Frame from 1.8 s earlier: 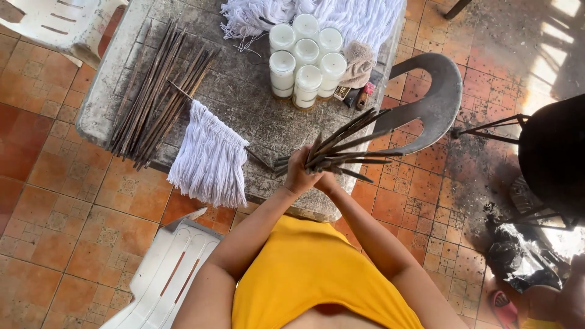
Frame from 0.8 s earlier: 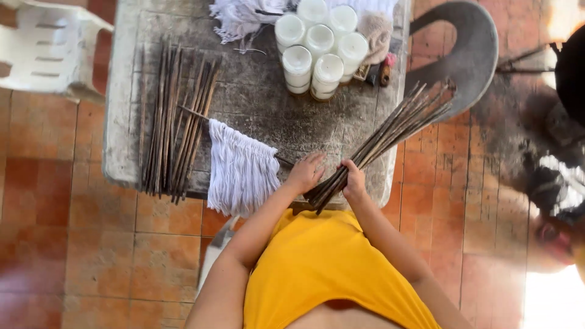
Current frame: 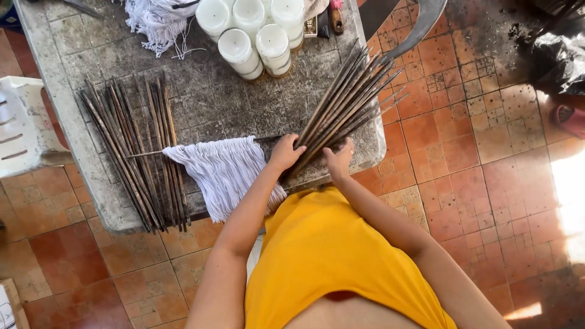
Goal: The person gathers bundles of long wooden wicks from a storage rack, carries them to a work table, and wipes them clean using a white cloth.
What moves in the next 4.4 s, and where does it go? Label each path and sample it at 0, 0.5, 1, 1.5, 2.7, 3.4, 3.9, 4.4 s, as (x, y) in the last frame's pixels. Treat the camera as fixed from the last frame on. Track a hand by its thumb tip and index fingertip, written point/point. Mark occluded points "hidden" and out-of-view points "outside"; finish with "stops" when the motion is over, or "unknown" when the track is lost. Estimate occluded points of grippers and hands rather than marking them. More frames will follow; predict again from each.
left hand: (306, 146)/(298, 137) (294, 142)/(288, 130) (312, 140)/(314, 126) (312, 135)/(311, 124) (317, 136)/(312, 129) (317, 136)/(321, 127) (336, 143)/(322, 135) (340, 148)/(322, 131)
right hand: (325, 149)/(348, 140) (324, 155)/(343, 129) (322, 160)/(327, 132) (325, 155)/(326, 125) (331, 148)/(343, 122) (337, 152)/(350, 129) (337, 154)/(352, 130) (339, 157)/(352, 136)

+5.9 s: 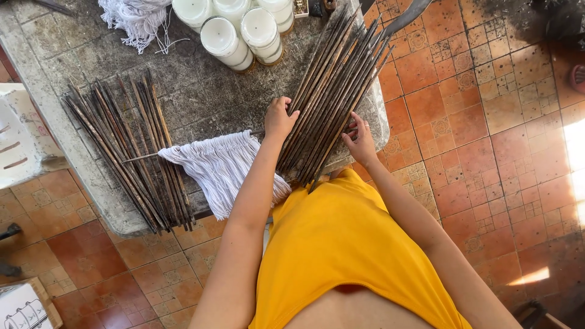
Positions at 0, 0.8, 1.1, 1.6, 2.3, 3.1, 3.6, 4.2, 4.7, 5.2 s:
bundle of long dark wooden sticks: (329, 95) (333, 95) (330, 95) (331, 95) (332, 97) (332, 98) (331, 98) (335, 95) (319, 93) (381, 36)
left hand: (297, 112)/(289, 104) (304, 113)/(291, 96) (292, 106)/(291, 97) (299, 109)/(290, 97) (310, 113)/(292, 95) (328, 121)/(297, 95) (332, 124)/(298, 95) (343, 143)/(318, 101) (316, 125)/(299, 95) (352, 102)/(336, 77)
right hand: (344, 134)/(352, 114) (346, 136)/(355, 114) (345, 136)/(355, 114) (346, 136)/(355, 115) (347, 137)/(356, 115) (356, 133)/(364, 115) (355, 133)/(362, 114) (336, 115)/(346, 107) (328, 108)/(328, 100) (329, 87)/(340, 65)

